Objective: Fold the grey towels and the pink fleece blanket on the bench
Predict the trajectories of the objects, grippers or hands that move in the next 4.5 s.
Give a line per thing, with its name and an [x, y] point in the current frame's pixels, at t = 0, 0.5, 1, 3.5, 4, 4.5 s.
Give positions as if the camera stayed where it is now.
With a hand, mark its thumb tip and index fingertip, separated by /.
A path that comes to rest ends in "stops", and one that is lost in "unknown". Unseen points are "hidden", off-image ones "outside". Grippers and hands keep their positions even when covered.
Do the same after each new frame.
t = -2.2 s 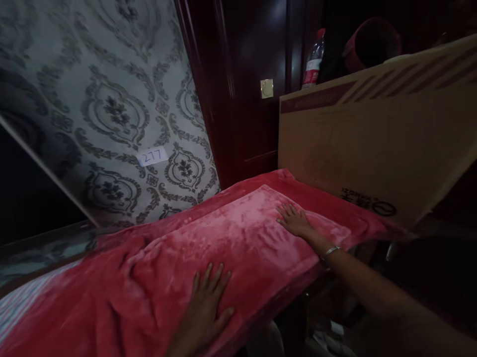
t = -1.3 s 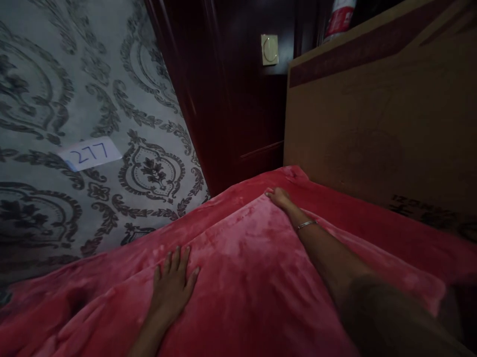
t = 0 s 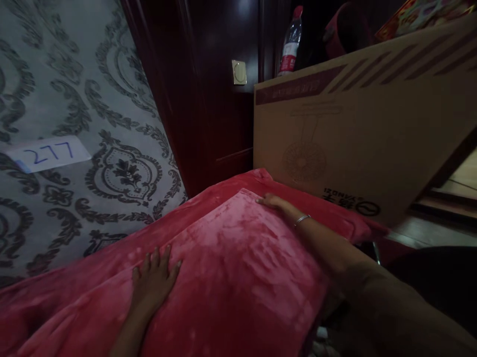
left hand: [175, 263]/[166, 247] [211, 285]/[208, 255] [210, 279]/[205, 251] [125, 259]/[124, 265] [133, 260]/[129, 271] [198, 290]/[199, 265]
right hand: [254, 199]/[259, 198] [261, 198]/[264, 202] [266, 197]/[269, 203] [243, 186]/[243, 187] [241, 197]/[241, 190] [287, 229]/[286, 216]

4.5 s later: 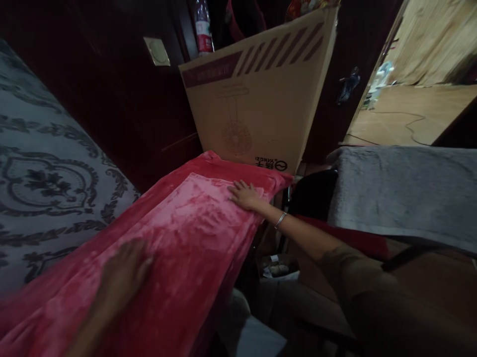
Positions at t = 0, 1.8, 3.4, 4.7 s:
pink fleece blanket: [142, 273] outside hidden [109, 316]
left hand: [157, 263]/[157, 247] outside/[196, 336] [187, 263]/[178, 245] [190, 238]/[190, 227]
right hand: [229, 198]/[228, 188] [253, 194]/[257, 192] unknown

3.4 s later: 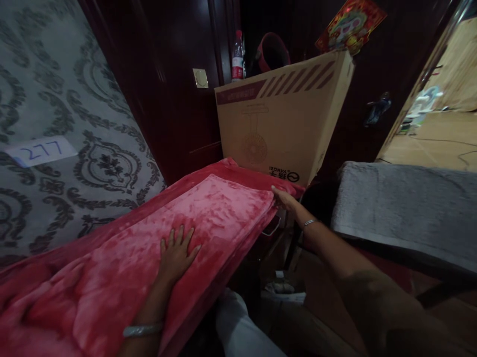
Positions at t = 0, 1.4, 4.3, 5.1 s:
pink fleece blanket: hidden [137, 264] [116, 305] [127, 304]
left hand: [196, 245]/[191, 229] [202, 223]/[203, 216] [132, 305]/[120, 276] [128, 242]/[116, 234]

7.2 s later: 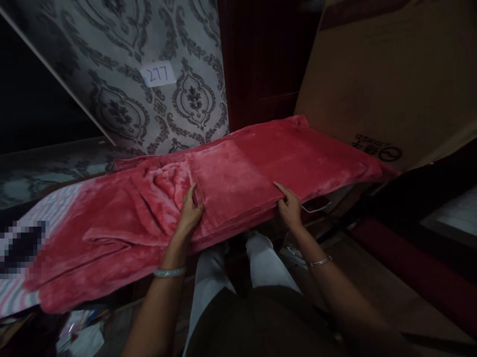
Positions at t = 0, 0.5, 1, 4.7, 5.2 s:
pink fleece blanket: [185, 198] [188, 196] [189, 196] [198, 192] [194, 195]
left hand: [204, 204]/[195, 183] [213, 208]/[218, 191] [244, 212]/[247, 194] [35, 263]/[34, 274] [51, 266]/[43, 277]
right hand: [279, 200]/[273, 183] [278, 196]/[275, 181] [274, 186]/[269, 169] [213, 219]/[206, 219] [215, 208]/[208, 211]

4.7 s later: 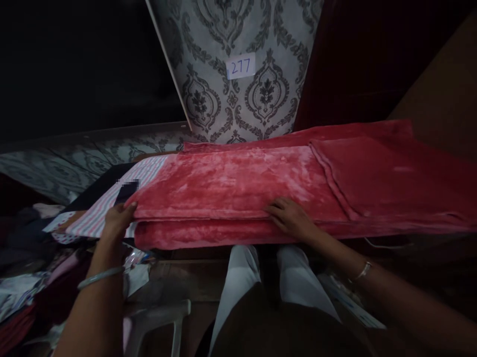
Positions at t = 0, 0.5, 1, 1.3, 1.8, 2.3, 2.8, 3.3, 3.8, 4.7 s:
pink fleece blanket: [261, 183] [256, 185] [258, 185] [258, 183] [256, 183] [247, 191] [249, 190] [246, 189] stops
left hand: [136, 205]/[135, 212] [142, 210]/[138, 216] [145, 209]/[140, 218] [149, 200]/[142, 200] [221, 207]/[225, 201] [249, 218]/[254, 206] [253, 223]/[258, 210] [257, 223]/[260, 213] [222, 213]/[222, 190] [184, 213]/[174, 194]
right hand: [271, 214]/[263, 212] [275, 203]/[266, 204] [273, 211]/[265, 207] [267, 206]/[261, 200] [263, 193]/[256, 194] [251, 153]/[249, 151] [245, 149]/[246, 152] [222, 154]/[224, 155] [212, 154]/[214, 155] [196, 159]/[197, 158]

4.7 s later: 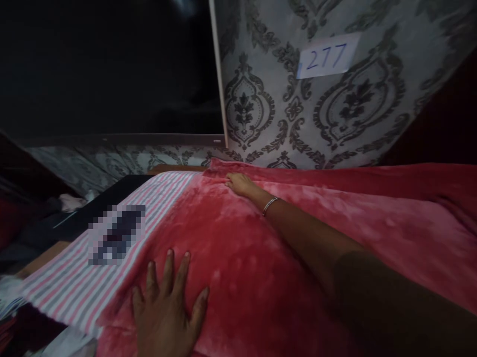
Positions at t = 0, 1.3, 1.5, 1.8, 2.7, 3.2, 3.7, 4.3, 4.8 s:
pink fleece blanket: [306, 263] [396, 297] [396, 297] [396, 297] [430, 338] outside outside [427, 261] [398, 252]
right hand: [226, 183]/[227, 181] [394, 198]/[378, 191] [403, 317]/[371, 295] outside outside outside outside outside [452, 230]/[433, 213]

